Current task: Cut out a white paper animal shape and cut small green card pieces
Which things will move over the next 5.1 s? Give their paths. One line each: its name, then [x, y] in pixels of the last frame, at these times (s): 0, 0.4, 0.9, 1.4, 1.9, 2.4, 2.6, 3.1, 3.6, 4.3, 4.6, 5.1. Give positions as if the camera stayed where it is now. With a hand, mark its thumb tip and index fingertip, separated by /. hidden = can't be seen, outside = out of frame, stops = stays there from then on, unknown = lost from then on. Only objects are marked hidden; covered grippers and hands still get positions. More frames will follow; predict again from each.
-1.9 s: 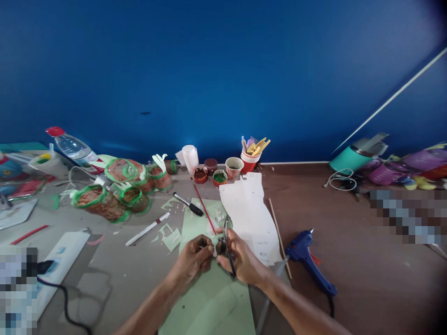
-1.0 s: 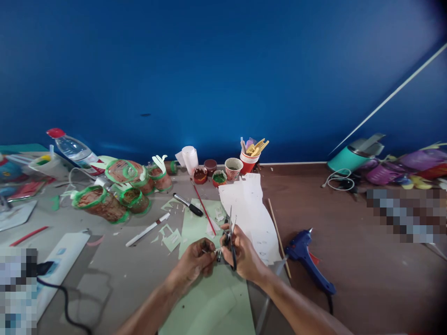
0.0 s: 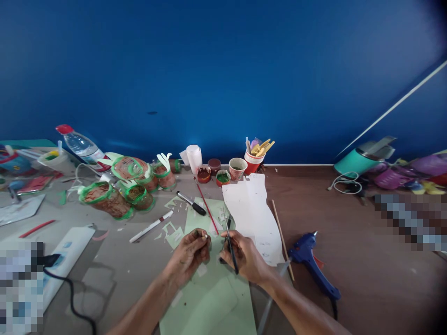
black-handled scissors: [230, 246] [224, 246] [219, 248] [218, 249] [218, 249] [217, 250] [217, 250] [219, 249] [219, 250] [228, 245] [230, 242] [231, 241]
right hand: [220, 254]/[220, 239] [220, 259]/[218, 246] [218, 260]/[215, 245] [216, 261]/[216, 245] [217, 261]/[216, 246] [216, 261]/[216, 253] [216, 261]/[216, 253] [216, 259]/[217, 251] [216, 260]/[216, 251] [219, 254]/[220, 244] stops

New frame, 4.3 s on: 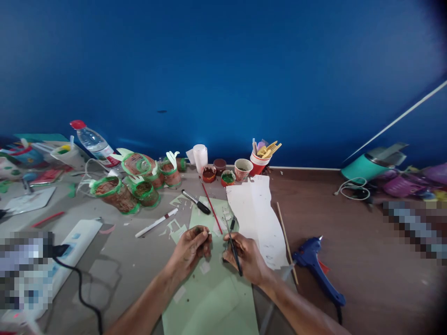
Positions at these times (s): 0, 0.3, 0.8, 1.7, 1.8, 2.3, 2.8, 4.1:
small pale green card piece: [210, 234] [210, 234] [211, 234] [196, 244] [192, 246] [177, 251] hidden hidden
left hand: [211, 232]/[209, 235] [212, 233]/[209, 236] [213, 233]/[210, 236] [200, 242]/[195, 249] [198, 247]/[189, 255] [177, 247]/[171, 253] [172, 247]/[169, 252] [172, 258]/[175, 260]

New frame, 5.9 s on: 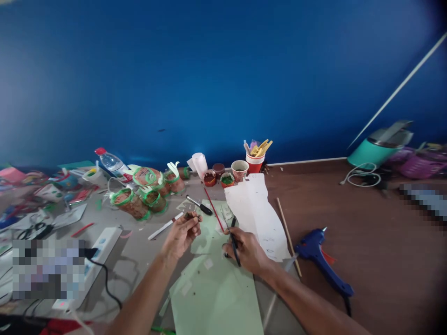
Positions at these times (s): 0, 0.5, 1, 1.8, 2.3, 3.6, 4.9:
small pale green card piece: [199, 217] [212, 221] [214, 227] [214, 228] [214, 229] hidden hidden
left hand: [199, 219]/[196, 217] [210, 222]/[209, 221] [213, 226]/[212, 228] [214, 227]/[212, 232] [214, 227]/[212, 232] [185, 229]/[181, 229] unknown

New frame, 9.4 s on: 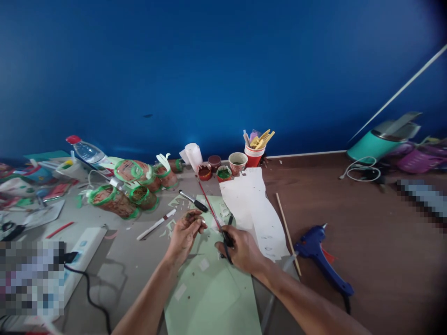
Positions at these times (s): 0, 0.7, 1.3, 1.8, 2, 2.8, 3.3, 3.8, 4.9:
small pale green card piece: [203, 221] [205, 224] [205, 221] [211, 228] [212, 229] [213, 230] [212, 231] [212, 230] [205, 226]
left hand: [202, 219]/[200, 213] [202, 222]/[201, 220] [205, 222]/[203, 222] [212, 229]/[211, 231] [213, 230]/[213, 232] [212, 231]/[211, 234] [212, 232]/[211, 235] [212, 231]/[213, 233] [204, 223]/[203, 224]

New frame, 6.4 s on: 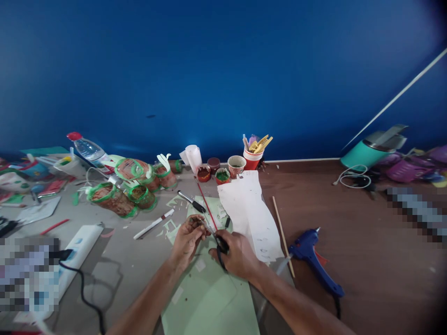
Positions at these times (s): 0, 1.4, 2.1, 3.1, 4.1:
left hand: [207, 225]/[203, 220] [206, 228]/[200, 217] [204, 226]/[201, 218] [172, 231]/[178, 233] [164, 226]/[170, 225]

